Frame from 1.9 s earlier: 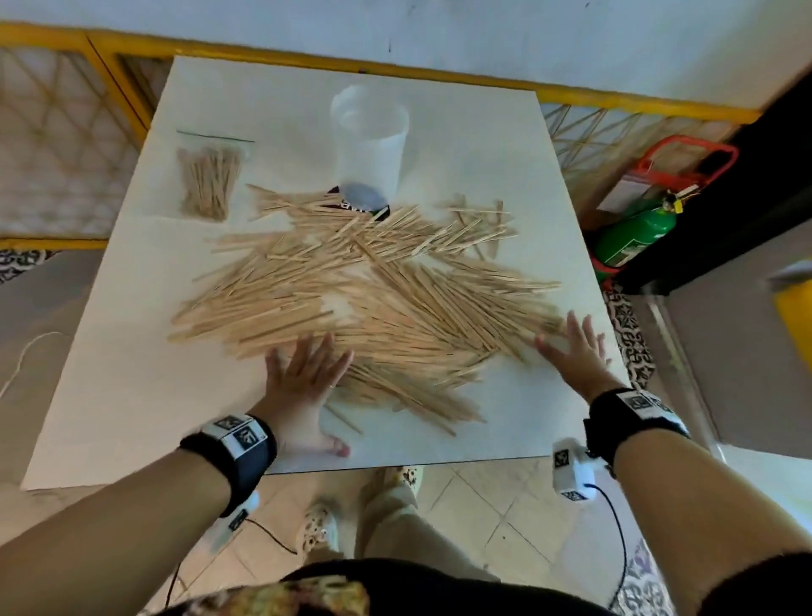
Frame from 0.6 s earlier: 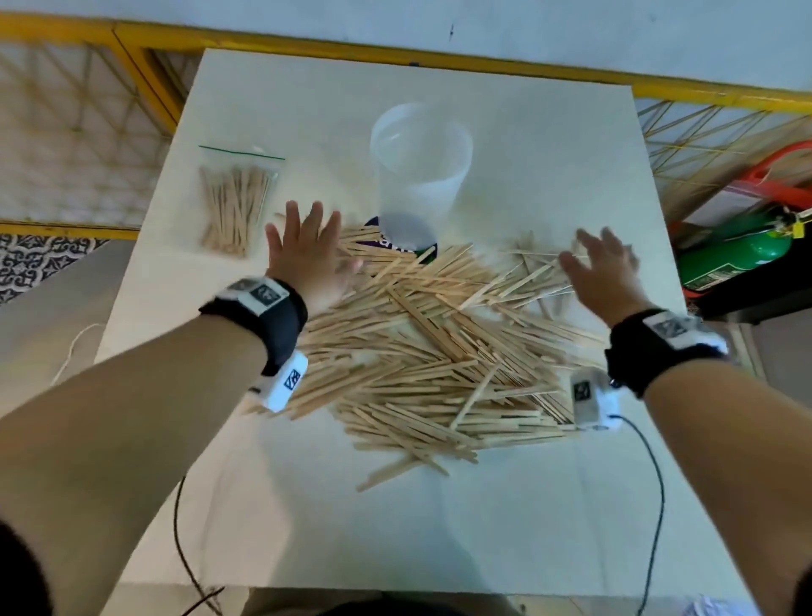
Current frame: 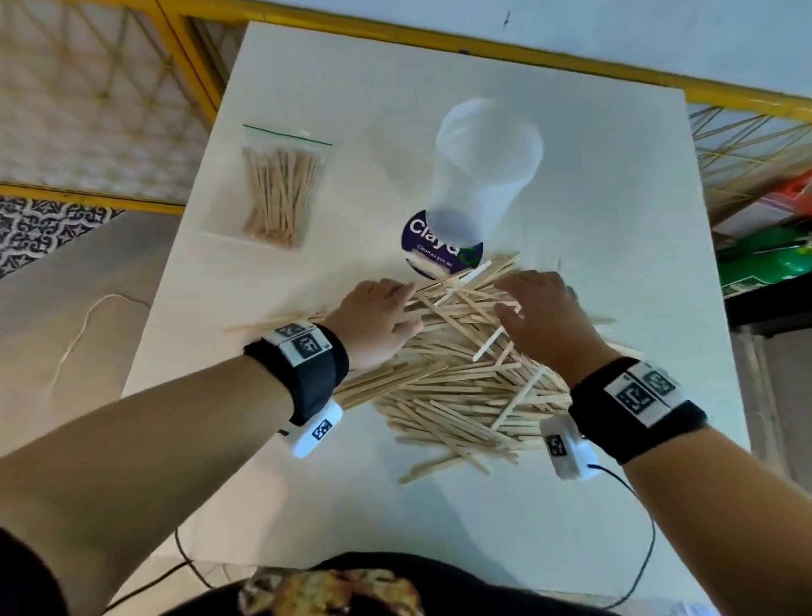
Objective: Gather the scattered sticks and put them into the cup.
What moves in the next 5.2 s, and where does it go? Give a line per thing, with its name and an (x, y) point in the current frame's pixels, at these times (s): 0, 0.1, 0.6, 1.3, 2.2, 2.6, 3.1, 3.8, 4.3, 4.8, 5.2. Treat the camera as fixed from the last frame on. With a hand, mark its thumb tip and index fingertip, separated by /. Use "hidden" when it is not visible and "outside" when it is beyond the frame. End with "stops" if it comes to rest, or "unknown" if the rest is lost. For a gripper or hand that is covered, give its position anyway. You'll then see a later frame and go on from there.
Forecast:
pile of wooden sticks: (457, 368) (444, 369) (414, 377) (438, 380) (438, 380) (438, 380) (438, 380) (438, 380) (451, 374) (443, 373) (456, 386)
bundle of wooden sticks: hidden hidden hidden (470, 209) (436, 219) (500, 182) (542, 160) (515, 127) (515, 117) (459, 207) (459, 207)
left hand: (421, 319)/(415, 279) (415, 324)/(412, 280) (343, 353)/(344, 305) (351, 270)/(352, 276) (479, 188)/(471, 162) (490, 323)/(461, 227) (464, 272)/(450, 249) (381, 229)/(412, 263) (353, 412)/(297, 320) (368, 358)/(360, 295) (346, 333)/(341, 307)
right hand: (497, 306)/(494, 280) (456, 298)/(451, 270) (440, 329)/(433, 290) (469, 251)/(477, 254) (413, 249)/(412, 237) (450, 197)/(457, 210) (484, 162)/(498, 173) (459, 129)/(470, 127) (474, 107)/(498, 93) (445, 364)/(422, 285) (457, 314)/(447, 301)

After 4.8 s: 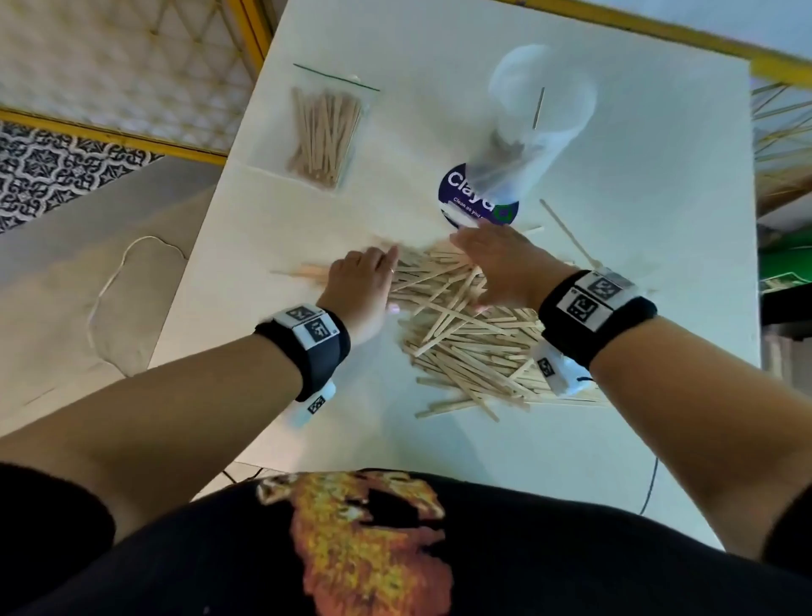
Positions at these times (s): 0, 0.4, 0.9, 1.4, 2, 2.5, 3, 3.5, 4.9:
pile of wooden sticks: (469, 318) (480, 332) (486, 325) stops
bundle of wooden sticks: hidden hidden (465, 187) (481, 180) (506, 145) (467, 154) outside (508, 138) (508, 138)
left hand: (398, 300)/(396, 238) (379, 274)/(376, 250) (414, 216)/(405, 230) (482, 228)/(479, 214) (480, 241)/(470, 234) (406, 176)/(453, 197) (419, 180)/(404, 157) (434, 160)/(399, 131) (419, 265)/(412, 250)
right hand: (471, 312)/(456, 236) (487, 267)/(478, 254) (488, 204)/(491, 210) (464, 170)/(462, 180) (473, 109)/(478, 160) (439, 93)/(452, 132) outside (623, 17)/(564, 50) (526, 261)/(526, 261)

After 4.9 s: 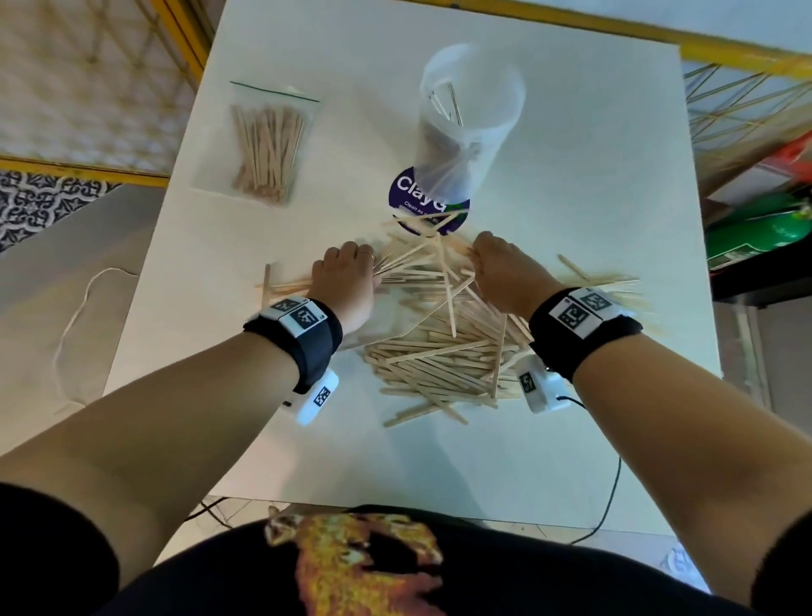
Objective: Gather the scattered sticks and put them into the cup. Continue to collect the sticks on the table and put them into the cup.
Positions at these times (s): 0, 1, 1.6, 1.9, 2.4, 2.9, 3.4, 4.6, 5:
pile of wooden sticks: (444, 324) (438, 327) (438, 327) (438, 327) (438, 327) (471, 330) (474, 308) (464, 298) (464, 298)
bundle of wooden sticks: hidden (454, 165) (522, 50) (449, 149) (451, 125) hidden hidden hidden hidden
bundle of wooden sticks: hidden hidden hidden hidden hidden hidden hidden (525, 244) (484, 239)
left hand: (373, 272)/(366, 257) (449, 257)/(433, 216) (385, 189)/(412, 205) (406, 202)/(435, 213) (312, 295)/(279, 239) (373, 443)/(367, 315) (434, 369)/(401, 270) (391, 254)/(385, 249) (458, 265)/(453, 268)
right hand: (479, 257)/(480, 258) (446, 113)/(434, 156) (480, 38)/(483, 47) (412, 127)/(420, 145) (515, 4)/(528, 8) (572, 324)/(602, 298) (495, 395)/(525, 294) (548, 273)/(541, 265) (472, 262)/(472, 261)

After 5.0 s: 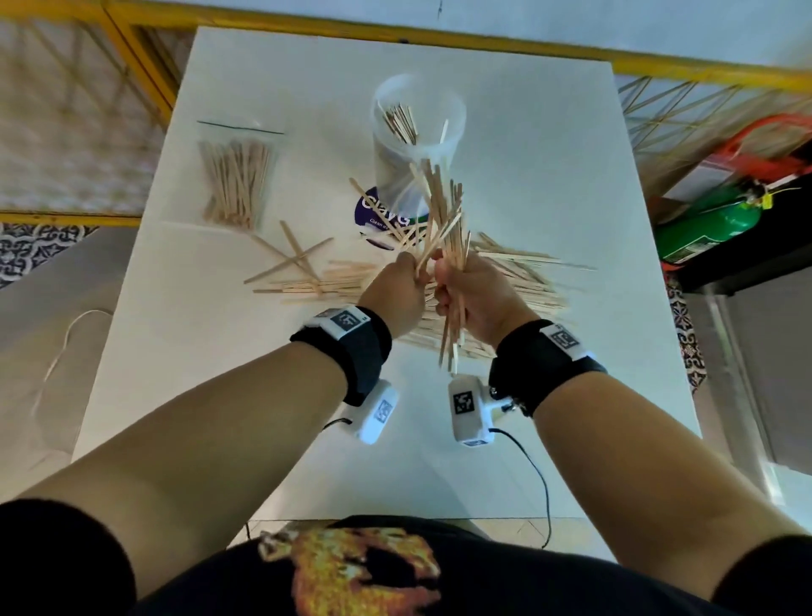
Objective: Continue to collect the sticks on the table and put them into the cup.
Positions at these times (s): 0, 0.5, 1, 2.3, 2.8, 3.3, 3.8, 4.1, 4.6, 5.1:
bundle of wooden sticks: (447, 248) (447, 243) (408, 225) (394, 202) (477, 18) (414, 129) hidden hidden hidden hidden
bundle of wooden sticks: hidden hidden hidden hidden hidden hidden hidden (420, 261) (406, 189) (413, 192)
left hand: (421, 272)/(418, 277) (430, 291)/(422, 282) (431, 213)/(432, 203) (350, 243)/(382, 253) (335, 196)/(342, 171) (373, 239)/(364, 207) (385, 277)/(379, 253) (353, 268)/(370, 247) (342, 226)/(345, 234) (407, 242)/(416, 243)
right hand: (433, 268)/(433, 267) (427, 239)/(429, 257) (380, 260)/(373, 248) (342, 189)/(358, 183) outside (470, 284)/(494, 230) (484, 296)/(484, 273) (496, 271)/(494, 265) (417, 208)/(434, 206) (393, 185)/(398, 205)

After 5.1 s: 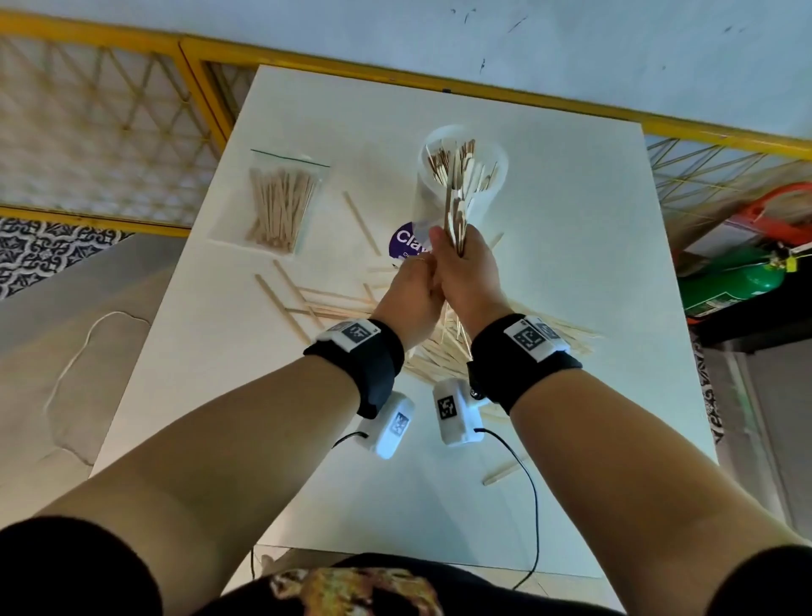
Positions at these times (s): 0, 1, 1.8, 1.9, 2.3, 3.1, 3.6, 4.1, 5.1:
pile of wooden sticks: (444, 349) (444, 349) (444, 349) (444, 349) (446, 341) (440, 352) (466, 340) (468, 333) (447, 319)
bundle of wooden sticks: (454, 235) (437, 218) (458, 171) (458, 171) hidden hidden hidden hidden hidden
bundle of wooden sticks: hidden hidden hidden hidden hidden hidden hidden (458, 313) (481, 252)
left hand: (443, 281)/(451, 283) (389, 245)/(425, 254) (393, 222)/(389, 215) (380, 227)/(381, 203) (417, 306)/(410, 283) (394, 418)/(383, 314) (401, 389)/(431, 287) (422, 319)/(425, 287) (451, 280)/(461, 275)
right hand: (435, 227)/(437, 245) (412, 184)/(430, 176) (510, 99)/(518, 97) (537, 146)/(531, 137) (452, 303)/(458, 284) (469, 424)/(500, 333) (499, 398)/(515, 297) (494, 329)/(491, 309) (437, 246)/(456, 258)

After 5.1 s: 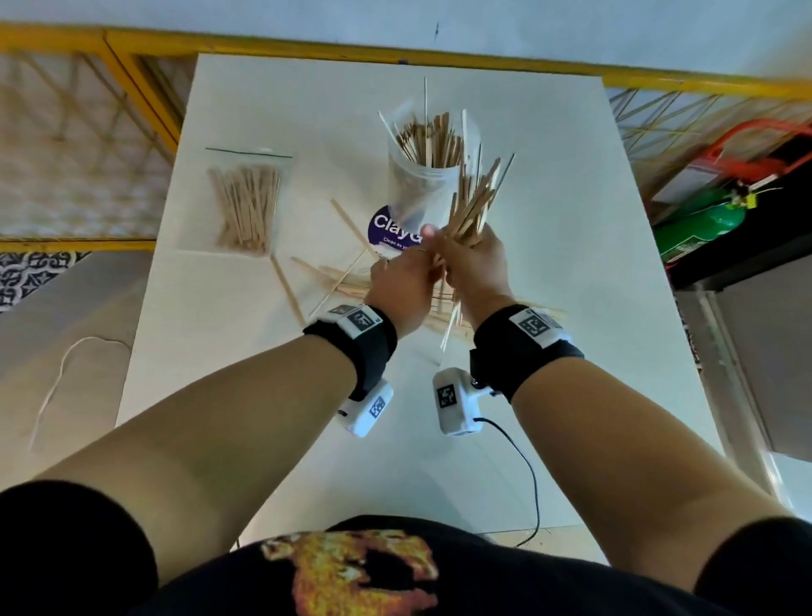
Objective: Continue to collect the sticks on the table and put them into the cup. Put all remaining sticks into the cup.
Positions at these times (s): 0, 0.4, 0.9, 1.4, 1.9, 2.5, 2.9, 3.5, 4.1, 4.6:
bundle of wooden sticks: (464, 229) (458, 209) (480, 159) (423, 192) (415, 198) (445, 117) (414, 135) (416, 137) (416, 143) (411, 157)
left hand: (438, 261)/(446, 254) (456, 290)/(449, 245) (416, 251)/(427, 241) (390, 234)/(417, 234) (407, 224)/(426, 230) (420, 186)/(374, 152) (447, 193)/(387, 117) (447, 193)/(388, 124) (439, 189)/(387, 121) (450, 193)/(402, 133)
right hand: (419, 228)/(440, 237) (434, 194)/(428, 224) (444, 149)/(451, 164) (387, 172)/(396, 191) (378, 196)/(387, 197) (415, 100)/(436, 84) (403, 142)/(413, 157) (416, 141)/(412, 141) (430, 133)/(433, 122) (416, 154)/(414, 168)

